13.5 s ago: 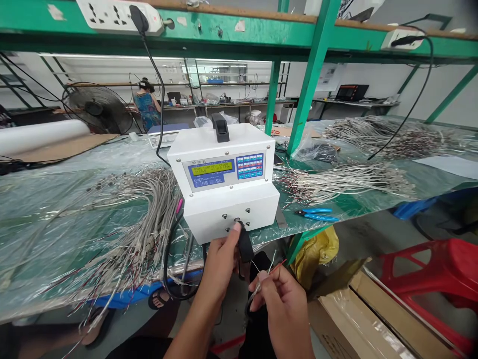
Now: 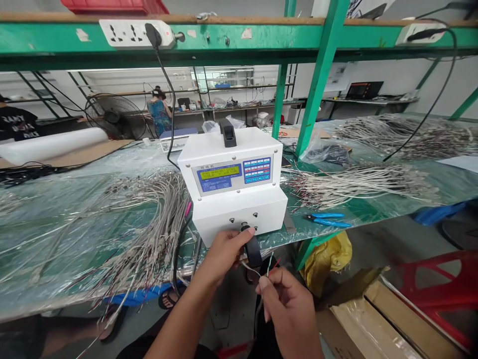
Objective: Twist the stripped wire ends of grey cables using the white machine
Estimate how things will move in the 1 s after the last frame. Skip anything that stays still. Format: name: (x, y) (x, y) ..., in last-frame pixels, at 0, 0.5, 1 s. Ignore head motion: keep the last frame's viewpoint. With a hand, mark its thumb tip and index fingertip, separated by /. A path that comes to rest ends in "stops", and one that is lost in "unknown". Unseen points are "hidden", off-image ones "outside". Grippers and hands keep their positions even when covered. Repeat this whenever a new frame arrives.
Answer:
grey cable with stripped wire ends: (261, 292) (258, 284) (257, 282)
left hand: (253, 228)/(237, 250) (253, 228)/(245, 248) (238, 226)/(241, 252)
right hand: (261, 276)/(263, 298) (257, 273)/(264, 292) (254, 272)/(256, 279)

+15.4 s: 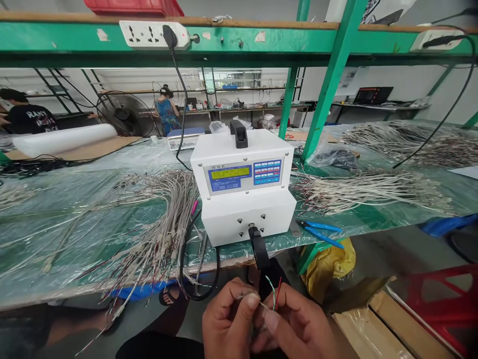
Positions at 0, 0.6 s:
grey cable with stripped wire ends: (270, 314) (278, 326)
left hand: (253, 292)/(254, 310) (267, 297)/(269, 322)

